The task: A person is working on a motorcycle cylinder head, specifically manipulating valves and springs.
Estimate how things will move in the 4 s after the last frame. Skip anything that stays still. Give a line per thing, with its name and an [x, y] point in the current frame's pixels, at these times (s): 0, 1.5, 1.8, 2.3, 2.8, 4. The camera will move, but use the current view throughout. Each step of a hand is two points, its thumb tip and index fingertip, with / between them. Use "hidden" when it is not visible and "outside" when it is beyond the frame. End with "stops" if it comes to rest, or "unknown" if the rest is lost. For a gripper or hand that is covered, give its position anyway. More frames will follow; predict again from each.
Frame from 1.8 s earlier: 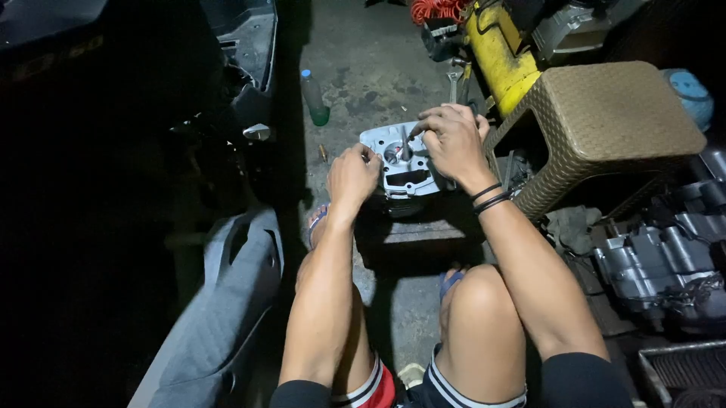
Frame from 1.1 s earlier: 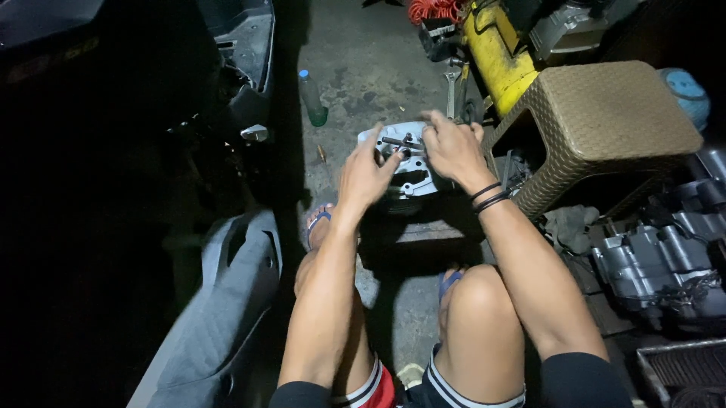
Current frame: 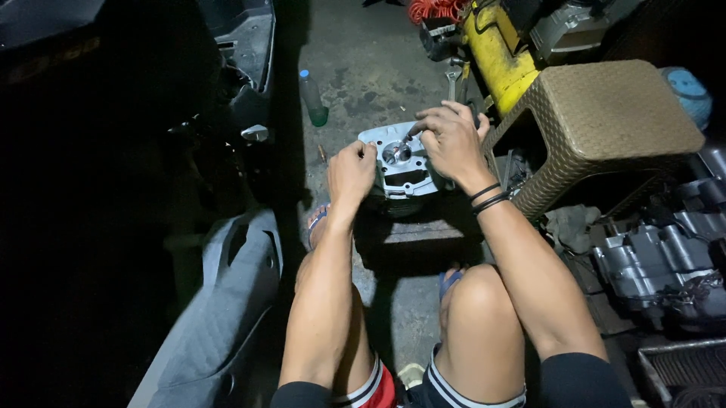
left hand: [372, 145]/[368, 167] [366, 149]/[366, 143] [370, 160]/[365, 152] [369, 164]/[367, 154] [369, 163]/[367, 153] [372, 134]/[378, 128]
right hand: [429, 133]/[416, 130] [435, 134]/[415, 121] [435, 131]/[415, 127] [432, 131]/[416, 131] [431, 135]/[416, 133] [426, 147]/[412, 107]

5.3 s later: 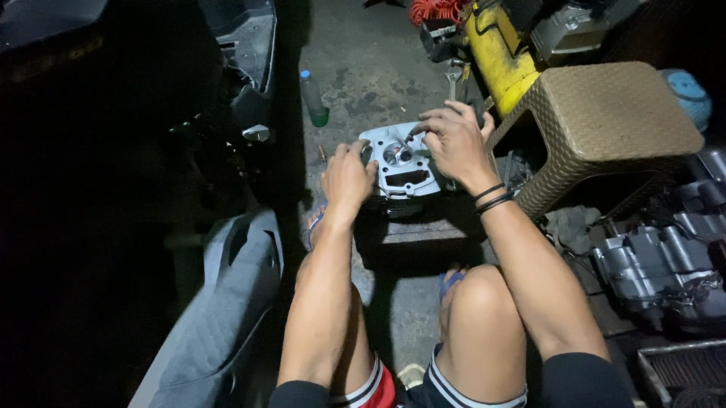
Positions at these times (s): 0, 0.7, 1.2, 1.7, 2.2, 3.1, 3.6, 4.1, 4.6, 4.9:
left hand: [373, 164]/[366, 143] [375, 164]/[368, 145] [399, 163]/[401, 156] [379, 153]/[375, 136] [375, 155]/[372, 166] [374, 162]/[374, 151] [386, 159]/[387, 155] [390, 155]/[388, 149] [389, 151]/[392, 146] [391, 154]/[392, 142]
right hand: [431, 135]/[419, 131] [429, 136]/[417, 131] [425, 142]/[419, 137] [432, 143]/[427, 136] [429, 139]/[419, 125] [414, 147]/[411, 137] [412, 146]/[408, 136] [407, 141]/[403, 130] [405, 130]/[408, 127] [401, 132]/[408, 129]

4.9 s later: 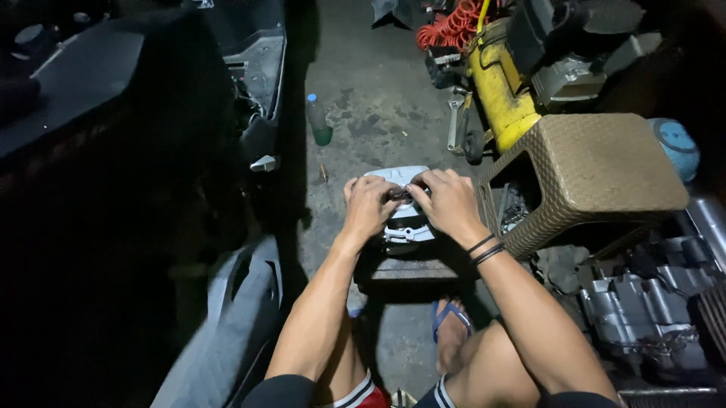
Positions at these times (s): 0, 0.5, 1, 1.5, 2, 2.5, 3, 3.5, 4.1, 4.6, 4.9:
left hand: [399, 203]/[400, 191] [401, 205]/[396, 188] [397, 200]/[398, 194] [396, 201]/[394, 192] [365, 183]/[361, 174] [370, 190]/[361, 178] stops
right hand: [411, 190]/[417, 186] [407, 186]/[422, 188] [410, 194]/[419, 198] [425, 191]/[431, 183] [426, 195]/[432, 197] [432, 195]/[433, 188] [426, 204]/[433, 204] [428, 197]/[429, 186] [415, 204]/[413, 197] [424, 201]/[424, 199] [424, 198]/[421, 195]

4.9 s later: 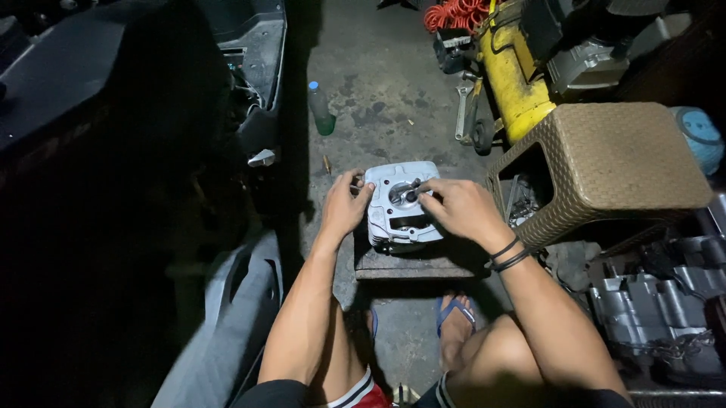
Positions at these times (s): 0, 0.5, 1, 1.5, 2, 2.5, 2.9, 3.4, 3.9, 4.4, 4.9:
metal T-handle valve tool: [412, 190] [412, 190] [413, 188] [377, 162] [369, 170] [367, 170] [372, 172] [395, 185] [403, 192] stops
left hand: [370, 187]/[362, 175] [380, 190]/[377, 178] [402, 191]/[402, 187] [374, 159]/[378, 158] [364, 165]/[365, 160] [372, 168]/[373, 164] [379, 171]/[379, 167] [401, 192]/[396, 192] [375, 187]/[377, 181] [379, 180]/[383, 180] [371, 184]/[374, 182]
right hand: [427, 195]/[424, 191] [424, 197]/[422, 198] [431, 190]/[431, 183] [425, 191]/[420, 181] [423, 187]/[419, 181] [421, 187]/[418, 182] [421, 187]/[419, 181] [421, 190]/[418, 183] [416, 197]/[413, 191] stops

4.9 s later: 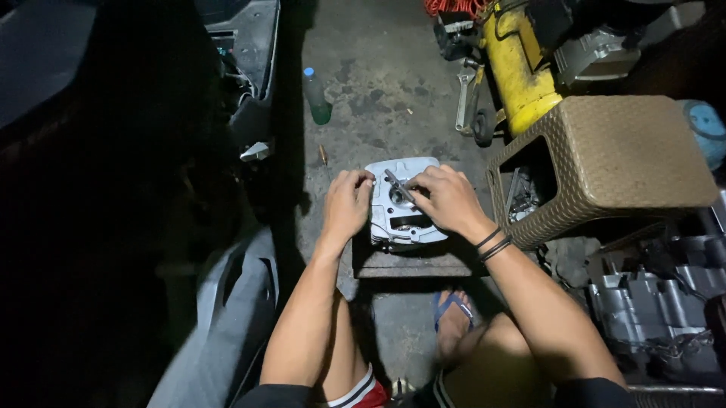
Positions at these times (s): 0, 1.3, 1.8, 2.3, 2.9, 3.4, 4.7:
left hand: [369, 182]/[371, 179] [368, 188]/[374, 176] [379, 189]/[378, 177] [389, 190]/[387, 179] stops

